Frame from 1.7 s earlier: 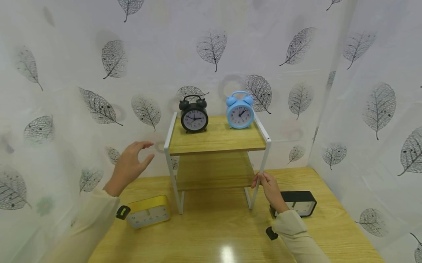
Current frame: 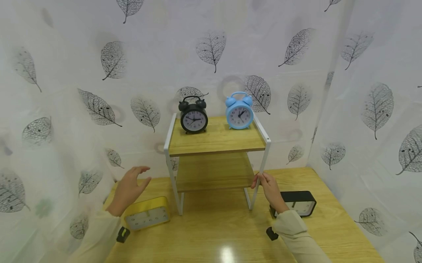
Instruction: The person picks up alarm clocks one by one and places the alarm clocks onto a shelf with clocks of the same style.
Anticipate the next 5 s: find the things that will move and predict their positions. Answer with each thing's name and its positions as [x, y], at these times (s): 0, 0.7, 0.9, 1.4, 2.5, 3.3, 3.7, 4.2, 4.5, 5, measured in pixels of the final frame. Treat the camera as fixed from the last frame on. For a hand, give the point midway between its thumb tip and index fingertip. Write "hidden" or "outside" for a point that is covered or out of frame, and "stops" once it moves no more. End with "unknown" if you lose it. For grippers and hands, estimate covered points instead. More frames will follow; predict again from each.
left hand: [149, 174] [150, 182] [150, 184] [150, 191] [155, 199] [158, 202] [159, 204] [159, 204] stops

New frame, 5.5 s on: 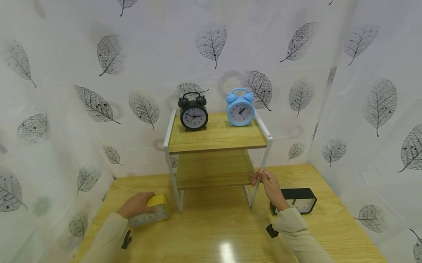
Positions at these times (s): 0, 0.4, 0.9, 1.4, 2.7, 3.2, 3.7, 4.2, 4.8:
left hand: [156, 207] [156, 208] [156, 205] [156, 206] [154, 207] [153, 207] [152, 209] [150, 208] [147, 206]

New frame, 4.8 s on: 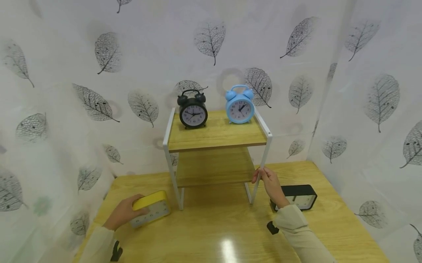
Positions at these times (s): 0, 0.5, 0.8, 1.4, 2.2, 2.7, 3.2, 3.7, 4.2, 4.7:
yellow rectangular alarm clock: [148, 210] [149, 209] [149, 209] [135, 205] [129, 186] [129, 180] [134, 173] [141, 170] [147, 167] [151, 164]
left hand: [148, 205] [147, 205] [146, 205] [132, 200] [123, 182] [124, 175] [129, 169] [136, 165] [144, 163] [148, 160]

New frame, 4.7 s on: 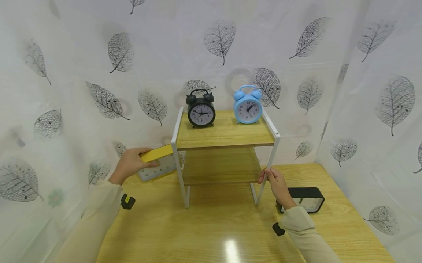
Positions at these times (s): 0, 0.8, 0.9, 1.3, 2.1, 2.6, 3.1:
yellow rectangular alarm clock: [159, 162] [168, 160] [169, 160] [175, 158] [184, 157] [189, 157] [193, 157]
left hand: [156, 158] [167, 154] [168, 154] [173, 152] [181, 153] [187, 148] [185, 145]

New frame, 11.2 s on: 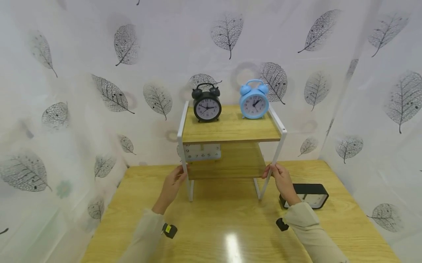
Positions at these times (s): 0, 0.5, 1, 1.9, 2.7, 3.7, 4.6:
right hand: [268, 168] [268, 166] [280, 166] [307, 171] [316, 179] [316, 190] [314, 193]

